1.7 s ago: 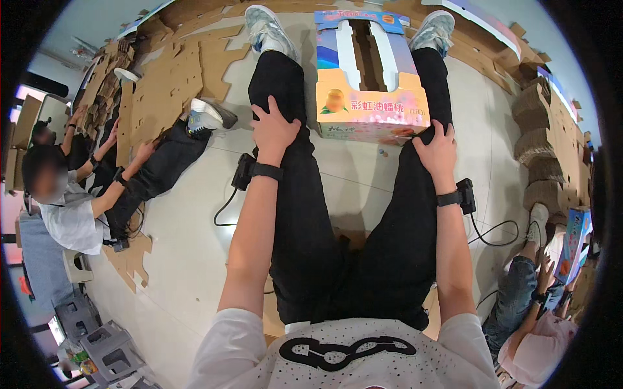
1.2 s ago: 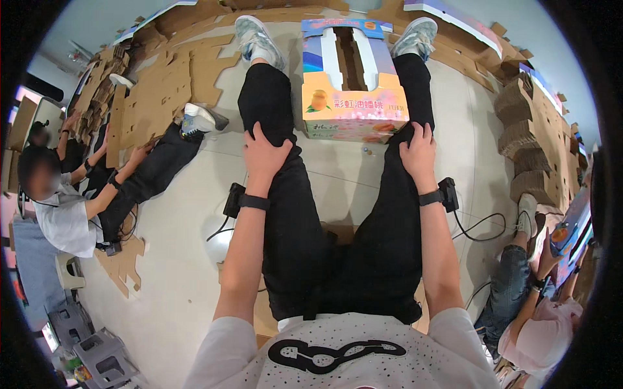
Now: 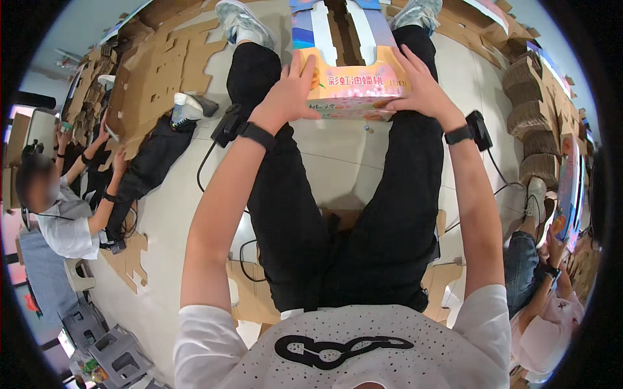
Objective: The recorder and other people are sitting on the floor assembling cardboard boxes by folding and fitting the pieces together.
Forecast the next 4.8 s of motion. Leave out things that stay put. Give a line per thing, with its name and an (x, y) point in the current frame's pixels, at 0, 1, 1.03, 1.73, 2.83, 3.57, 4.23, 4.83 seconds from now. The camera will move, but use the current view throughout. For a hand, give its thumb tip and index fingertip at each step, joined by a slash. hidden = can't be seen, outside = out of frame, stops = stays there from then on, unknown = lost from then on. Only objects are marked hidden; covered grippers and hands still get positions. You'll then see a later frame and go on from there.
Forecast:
colorful cardboard peach box: (349, 53) (348, 60) (347, 59) (346, 57) (345, 55) (347, 63) (365, 59) (367, 60)
left hand: (317, 113)/(312, 56) (319, 105)/(313, 60) (322, 101)/(312, 59) (298, 51)/(304, 52) (291, 63)/(303, 66) (297, 66)/(305, 69) (294, 70)/(306, 74) (286, 72)/(304, 76)
right hand: (393, 104)/(398, 49) (374, 101)/(386, 64) (375, 95)/(385, 62) (387, 71)/(398, 62) (383, 76)/(390, 63) (390, 74)/(393, 69) (425, 87)/(433, 79) (408, 102)/(420, 82)

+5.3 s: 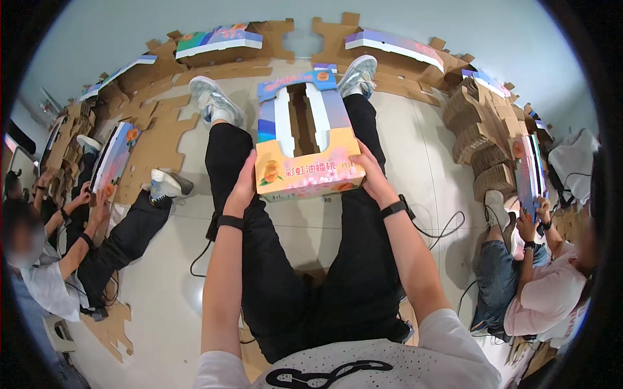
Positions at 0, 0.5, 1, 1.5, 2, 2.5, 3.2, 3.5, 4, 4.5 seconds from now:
colorful cardboard peach box: (306, 133) (300, 128) (300, 125) (296, 130) (318, 117) (417, 130) (436, 152) (429, 149) (420, 157) (420, 157)
left hand: (252, 150)/(269, 151) (271, 152)/(266, 151) (267, 152)/(264, 156) (260, 156)/(257, 162) (263, 142)/(272, 151) (283, 193)/(279, 165) (287, 190)/(285, 164) (285, 188)/(283, 164) (279, 185)/(282, 162) (271, 177)/(275, 157)
right hand: (354, 157)/(349, 140) (339, 152)/(339, 152) (327, 165)/(334, 163) (324, 163)/(327, 166) (365, 133)/(355, 135) (463, 173)/(448, 167) (461, 197)/(455, 200) (432, 174)/(438, 170) (424, 139)/(403, 142) (401, 177)/(388, 165)

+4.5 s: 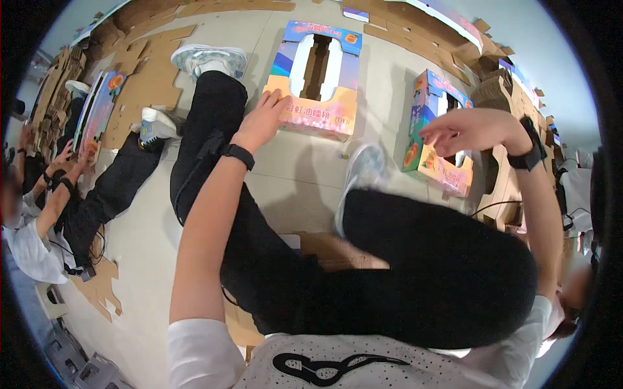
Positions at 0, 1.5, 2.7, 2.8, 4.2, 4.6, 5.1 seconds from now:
colorful cardboard peach box: (315, 80) (323, 78) (324, 79) (327, 78) (326, 62) stops
left hand: (280, 120)/(287, 98) (303, 136)/(311, 105) (292, 88)/(278, 74) (293, 88)/(279, 74) (365, 124)/(380, 103) (358, 119)/(374, 99) (332, 118)/(326, 87)
right hand: (442, 154)/(425, 135) (343, 143)/(335, 111) (348, 100)/(367, 89) (352, 98)/(371, 89) (294, 82)/(297, 102) (311, 76)/(301, 97) (325, 100)/(327, 101)

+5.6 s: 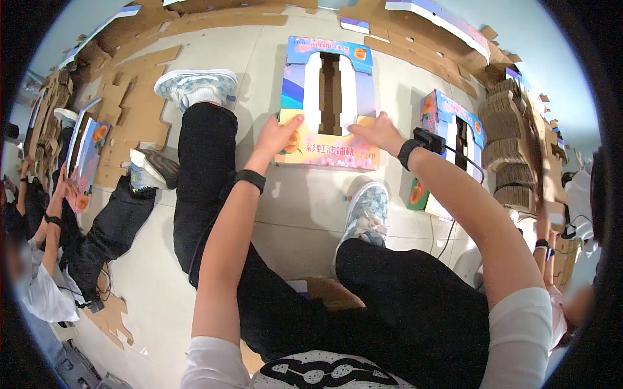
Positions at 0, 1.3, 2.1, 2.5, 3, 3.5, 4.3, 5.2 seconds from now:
colorful cardboard peach box: (329, 103) (342, 108) (343, 109) (338, 113) (342, 113) (351, 114) (351, 112) (348, 100)
left hand: (305, 121)/(289, 117) (293, 131)/(281, 91) (308, 157)/(309, 114) (334, 161)/(316, 116) (333, 162)/(318, 117) (331, 159)/(318, 115) (330, 157)/(317, 114) (320, 141)/(302, 102)
right hand: (357, 131)/(382, 118) (383, 150)/(357, 113) (378, 158)/(367, 124) (370, 166)/(364, 132) (375, 165)/(363, 131) (375, 167)/(361, 125) (375, 163)/(362, 126) (377, 148)/(371, 112)

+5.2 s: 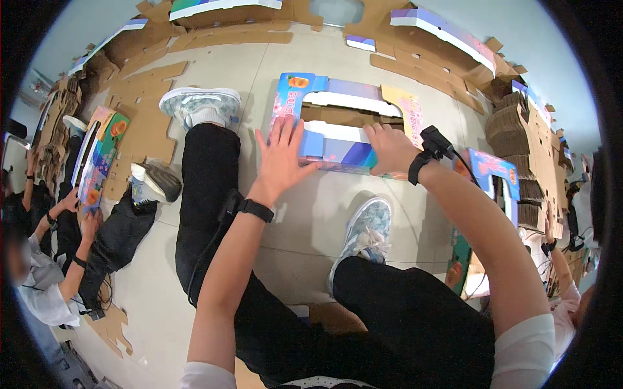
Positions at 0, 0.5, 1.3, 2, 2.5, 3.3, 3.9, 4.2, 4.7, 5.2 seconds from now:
colorful cardboard peach box: (346, 124) (351, 125) (347, 123) (351, 125) (354, 124) (358, 120) (353, 121) stops
left hand: (318, 164)/(300, 124) (311, 151)/(293, 123) (305, 156)/(307, 141) (306, 162)/(313, 155) (309, 154)/(316, 143) (312, 150)/(310, 139) (296, 158)/(317, 137) (275, 160)/(296, 134) (225, 246)/(223, 223) (178, 304)/(174, 265)
right hand: (378, 170)/(371, 133) (377, 176)/(367, 135) (347, 166)/(326, 135) (381, 170)/(355, 132) (404, 173)/(387, 126) (395, 165)/(408, 136) (402, 171)/(386, 144) (392, 194)/(393, 157) (402, 229)/(421, 204) (446, 239)/(455, 210)

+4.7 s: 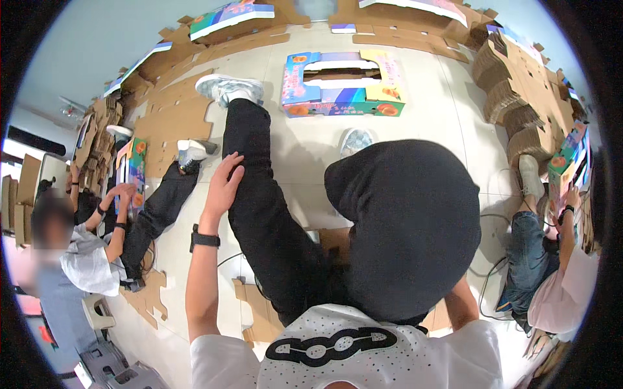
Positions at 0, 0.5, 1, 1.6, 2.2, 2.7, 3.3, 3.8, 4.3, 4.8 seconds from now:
colorful cardboard peach box: (343, 84) (343, 84) (343, 84) (338, 88) (342, 87) (337, 89) stops
left hand: (243, 170)/(242, 157) (201, 188)/(204, 172) (278, 82)/(262, 83) (290, 83)/(281, 89) (301, 93)/(283, 99) (299, 102)/(285, 90) (312, 111)/(308, 92) (303, 109)/(307, 91) (303, 109)/(307, 95) (301, 107)/(301, 99)
right hand: (389, 152)/(399, 126) (421, 143)/(423, 118) (347, 41)/(368, 31) (357, 71)/(370, 71) (361, 97)/(382, 79) (357, 96)/(371, 85) (359, 107)/(339, 83) (357, 106)/(335, 84) (366, 106)/(351, 89) (368, 102)/(361, 93)

